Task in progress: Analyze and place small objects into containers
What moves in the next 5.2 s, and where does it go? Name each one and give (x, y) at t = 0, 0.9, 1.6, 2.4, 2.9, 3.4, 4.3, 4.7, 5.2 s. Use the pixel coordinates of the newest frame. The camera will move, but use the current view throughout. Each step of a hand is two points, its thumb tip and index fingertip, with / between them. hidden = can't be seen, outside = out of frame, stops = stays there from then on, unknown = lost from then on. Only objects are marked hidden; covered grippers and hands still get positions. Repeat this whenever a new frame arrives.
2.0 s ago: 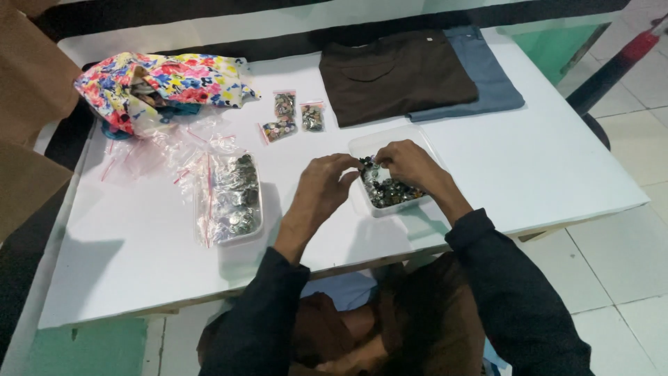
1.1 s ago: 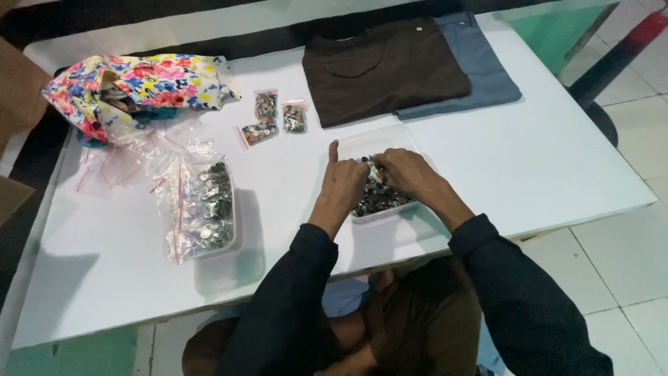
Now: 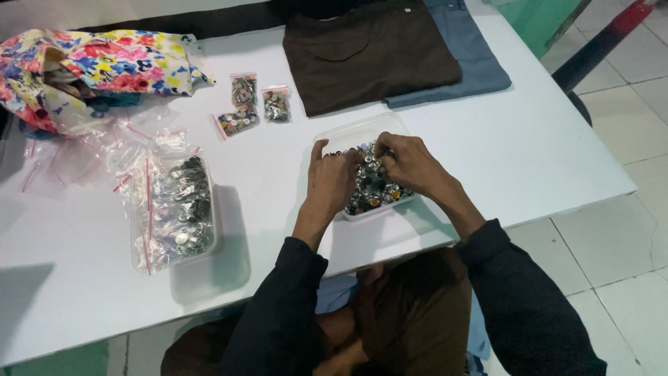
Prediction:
small dark button: hidden hidden hidden (324, 169) (271, 205) stops
small dark button: hidden hidden hidden (329, 168) (276, 205) (278, 206) stops
left hand: (352, 169)/(360, 163) (353, 173)/(359, 171) (350, 169)/(358, 165) (325, 175)/(322, 166) (266, 211)/(267, 204) (272, 211)/(267, 199) (351, 189)/(363, 181) (352, 176)/(364, 172) (360, 174)/(361, 160)
right hand: (381, 161)/(374, 156) (384, 159)/(376, 155) (371, 161)/(373, 158) (329, 170)/(328, 153) (282, 207)/(275, 200) (276, 212)/(274, 199) (385, 173)/(382, 173) (379, 172)/(371, 171) (368, 163)/(367, 164)

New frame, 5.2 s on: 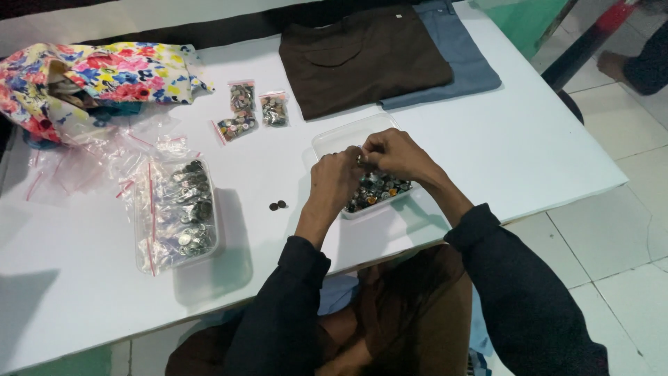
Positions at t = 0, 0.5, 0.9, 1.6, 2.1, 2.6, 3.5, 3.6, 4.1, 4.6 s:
small dark metal-backed button: hidden hidden hidden hidden hidden (360, 150) (275, 218) (275, 217) (271, 210) (274, 209)
small dark button: hidden hidden hidden hidden hidden (366, 150) (280, 216) (282, 214) (279, 207) (281, 204)
left hand: (357, 172)/(358, 158) (351, 170)/(358, 161) (355, 177)/(362, 173) (351, 174)/(360, 166) (360, 158)/(367, 151) (359, 155)/(364, 146) (273, 224)/(276, 215) (271, 222)/(272, 213) (271, 216)/(265, 201) (272, 215)/(270, 202)
right hand: (364, 160)/(363, 162) (368, 159)/(362, 157) (389, 167)/(382, 164) (382, 168)/(375, 166) (370, 165)/(363, 158) (369, 152)/(362, 145) (281, 217)/(277, 213) (284, 217)/(280, 210) (284, 212)/(282, 194) (283, 210)/(281, 195)

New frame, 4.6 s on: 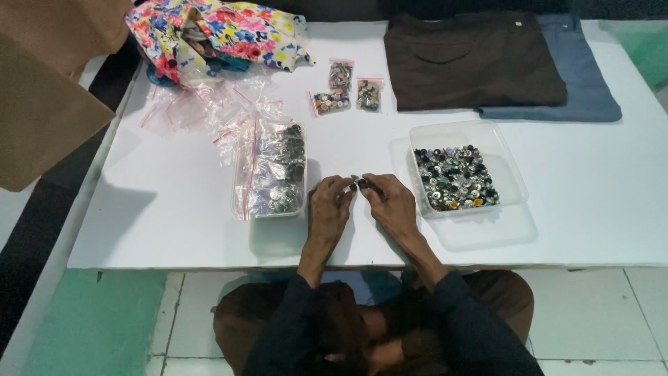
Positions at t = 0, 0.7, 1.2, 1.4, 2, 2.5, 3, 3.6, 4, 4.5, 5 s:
small dark button: hidden hidden hidden hidden hidden hidden hidden (382, 191) (355, 190) (353, 193) hidden
small dark button: hidden hidden hidden hidden hidden hidden hidden (388, 189) (361, 189) (365, 192) hidden
left hand: (352, 192)/(354, 179) (371, 193)/(369, 178) (429, 171)/(440, 172) (427, 166)/(432, 169) (451, 174)/(452, 170) (441, 166)/(443, 165) (452, 155)/(463, 153) (380, 195)/(381, 192) (352, 196)/(355, 191) (358, 198)/(349, 186) (421, 157)/(429, 152)
right hand: (364, 190)/(365, 175) (381, 197)/(379, 181) (462, 178)/(456, 176) (467, 182)/(457, 179) (475, 172)/(466, 171) (472, 173)/(467, 168) (476, 158)/(468, 153) (394, 190)/(388, 187) (365, 192)/(363, 188) (369, 198)/(369, 186) (440, 159)/(431, 156)

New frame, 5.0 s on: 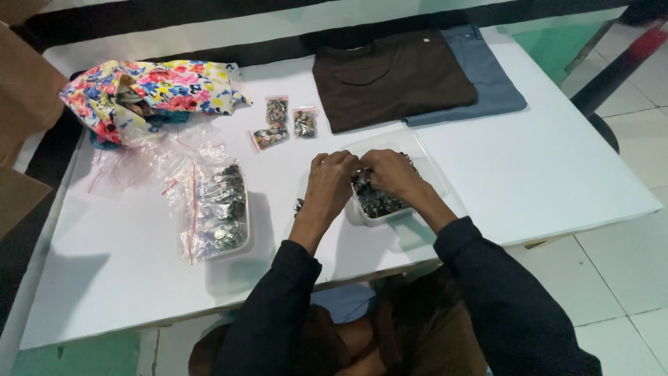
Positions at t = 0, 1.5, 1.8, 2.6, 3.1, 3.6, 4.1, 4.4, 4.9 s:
small dark button: hidden hidden hidden hidden hidden hidden (305, 223) (295, 222) (287, 222)
left hand: (353, 172)/(359, 166) (357, 164)/(359, 166) (355, 165)/(360, 166) (361, 165)/(371, 166) (360, 166)/(367, 166) (370, 155)/(377, 155) (307, 226)/(308, 220) (296, 226)/(297, 220) (294, 226)/(289, 216)
right hand: (368, 170)/(361, 169) (397, 175)/(401, 175) (401, 180)/(395, 177) (390, 171)/(385, 170) (390, 175)/(388, 174) (385, 151)/(378, 148) (318, 219)/(316, 214) (307, 218)/(308, 212) (307, 222)/(308, 206)

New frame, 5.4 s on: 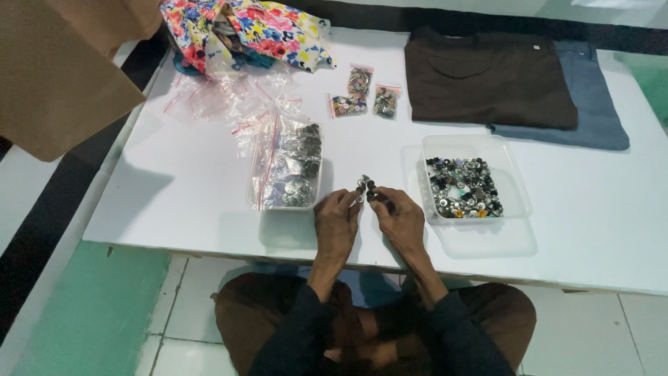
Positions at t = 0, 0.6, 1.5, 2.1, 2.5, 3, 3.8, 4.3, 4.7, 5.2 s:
small dark button: (358, 198) (362, 197) (358, 199) (356, 200) (342, 207) stops
small dark button: (371, 196) (370, 199) (371, 197) (366, 200) (355, 206) stops
small clear zip bag: hidden hidden hidden hidden hidden hidden hidden (211, 151) (197, 155) (214, 168)
left hand: (360, 203)/(361, 192) (363, 203)/(362, 198) (360, 205)/(357, 190) (359, 207)/(353, 189) (336, 264)/(326, 255) (221, 174)/(207, 145) (210, 160)/(204, 148) (219, 157)/(168, 134) (196, 157)/(182, 141) (208, 165)/(196, 166)
right hand: (373, 203)/(377, 190) (374, 201)/(372, 195) (371, 205)/(376, 190) (370, 204)/(375, 189) (366, 214)/(366, 203) (214, 152)/(207, 155) (221, 139)/(217, 134) (201, 136)/(198, 136) (178, 139)/(173, 131) (197, 151)/(194, 150)

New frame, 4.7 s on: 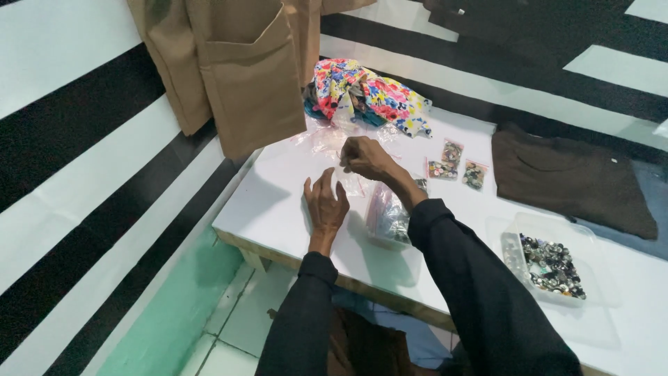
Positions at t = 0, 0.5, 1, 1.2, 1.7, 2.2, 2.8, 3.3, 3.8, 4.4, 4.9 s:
small clear zip bag: (351, 182) (401, 195) (525, 232) (523, 234) (520, 231) (506, 231) (512, 264) (504, 270) (504, 265) (492, 276) (482, 255)
left hand: (340, 183)/(333, 168) (393, 192)/(382, 190) (498, 232)/(487, 217) (536, 244)/(522, 228) (505, 230)/(505, 231) (499, 231)/(499, 234) (505, 271)/(523, 251) (493, 273)/(505, 265) (500, 277)/(502, 268) (485, 278)/(478, 274) (469, 248)/(462, 249)
right hand: (343, 166)/(337, 159) (402, 179)/(394, 178) (520, 226)/(517, 223) (523, 229)/(522, 230) (527, 236)/(520, 233) (520, 237)/(505, 232) (526, 263)/(513, 265) (521, 265)/(512, 268) (521, 265)/(507, 259) (511, 281)/(505, 276) (496, 255)/(490, 251)

